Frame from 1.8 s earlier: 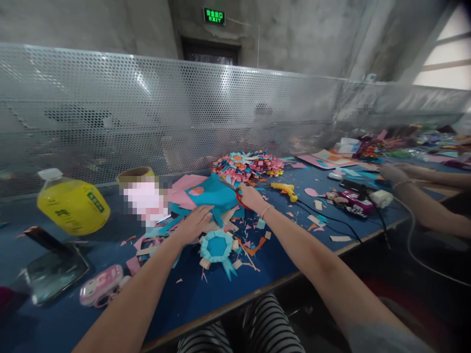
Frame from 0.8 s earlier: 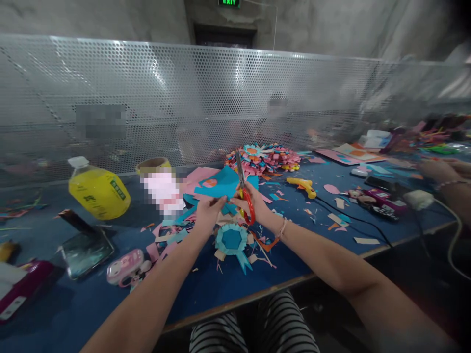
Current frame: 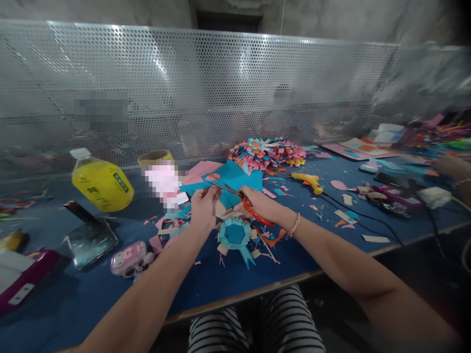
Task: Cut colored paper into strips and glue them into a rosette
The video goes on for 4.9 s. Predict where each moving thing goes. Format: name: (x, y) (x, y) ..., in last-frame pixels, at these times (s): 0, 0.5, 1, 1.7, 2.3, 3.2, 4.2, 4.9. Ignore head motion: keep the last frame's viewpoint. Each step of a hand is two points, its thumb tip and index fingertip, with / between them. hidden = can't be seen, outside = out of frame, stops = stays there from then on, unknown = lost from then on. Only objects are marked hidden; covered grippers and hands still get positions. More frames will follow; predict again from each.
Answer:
left hand: (219, 185)/(214, 191) (219, 183)/(216, 189) (219, 182)/(216, 186) (208, 179)/(208, 182) (212, 181)/(213, 184) (212, 181)/(212, 183) (210, 180)/(209, 186) (211, 181)/(210, 187)

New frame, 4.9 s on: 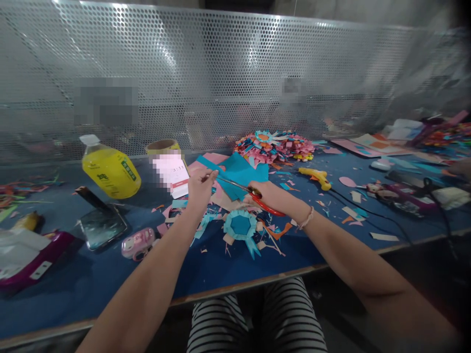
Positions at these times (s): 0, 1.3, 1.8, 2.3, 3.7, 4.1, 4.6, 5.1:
red and yellow handled scissors: (253, 193) (252, 196) (253, 195) (260, 180) (262, 178) (280, 176) (285, 188) (296, 185)
teal paper strip: (208, 164) (209, 166) (208, 165) (209, 167) (218, 172) (208, 167) (208, 170) (208, 174)
left hand: (218, 172)/(216, 178) (215, 170)/(213, 176) (214, 170)/(211, 178) (217, 170)/(214, 175) (227, 174)/(221, 181) (217, 171)/(213, 177) (212, 177)/(212, 181) (209, 181)/(205, 177)
right hand: (244, 200)/(247, 193) (245, 199)/(250, 199) (247, 199)/(252, 199) (243, 190)/(252, 181) (241, 189)/(249, 182) (273, 176)/(270, 172) (280, 180)/(282, 176) unknown

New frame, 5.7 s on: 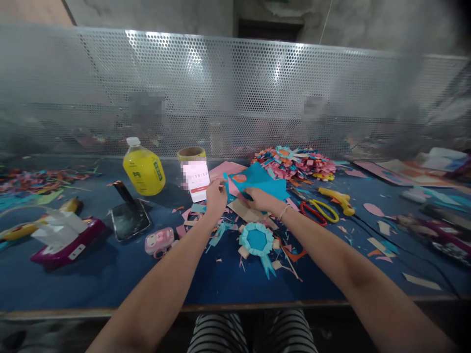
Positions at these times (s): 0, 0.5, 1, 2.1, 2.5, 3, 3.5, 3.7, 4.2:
teal paper sheet: (259, 183) (254, 174) (259, 184) stops
teal paper strip: (226, 180) (231, 183) (232, 193) (243, 203) (244, 204) (245, 203) (246, 210) stops
pink paper strip: hidden hidden hidden (270, 206) (270, 206) (270, 206) (276, 189) (259, 194) (260, 197)
left hand: (221, 187)/(228, 182) (225, 190)/(231, 186) (226, 189)/(230, 187) (240, 202)/(241, 194) (241, 202)/(240, 195) (240, 204)/(242, 198) (251, 200)/(250, 197) (259, 203)/(256, 203) (260, 204)/(255, 204)
right hand: (244, 201)/(242, 196) (271, 184)/(262, 178) unknown

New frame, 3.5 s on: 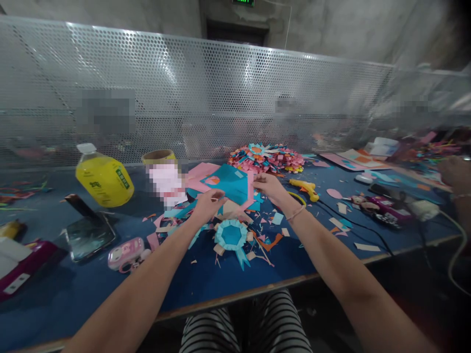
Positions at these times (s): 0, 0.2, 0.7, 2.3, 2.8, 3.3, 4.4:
red and yellow handled scissors: (292, 196) (292, 196) (292, 196) hidden (256, 194) (244, 202) (245, 201)
pink paper strip: (250, 186) (234, 193) (235, 196) (216, 186) (211, 183) (208, 181) (204, 178)
left hand: (226, 200)/(226, 197) (233, 201)/(231, 202) (234, 202)/(230, 203) (220, 186)/(215, 188) (217, 183)/(210, 188) (210, 185)/(209, 185) (217, 185)/(213, 187)
right hand: (251, 185)/(251, 184) (236, 197)/(238, 193) (236, 198)/(238, 197) unknown

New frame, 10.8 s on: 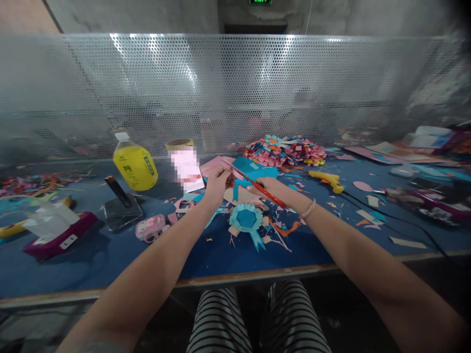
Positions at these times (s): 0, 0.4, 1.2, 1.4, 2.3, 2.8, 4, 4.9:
red and yellow handled scissors: (258, 186) (258, 187) (259, 185) (259, 186) (260, 173) (264, 170) (257, 182) (254, 183)
pink paper strip: (233, 170) (234, 171) (240, 176) (241, 176) (240, 174) (242, 174) (228, 164) (228, 163)
left hand: (235, 167)/(231, 176) (236, 169)/(233, 177) (244, 172)/(239, 179) (244, 172)/(239, 179) (237, 166)/(236, 176) (249, 175)/(244, 180) (231, 165)/(229, 170) (231, 163)/(228, 166)
right hand: (245, 190)/(261, 194) (244, 189)/(260, 194) (245, 187)/(259, 194) (245, 188)/(259, 194) (247, 184)/(257, 184) (247, 180)/(259, 178) (246, 189)/(256, 185) (246, 187)/(255, 190)

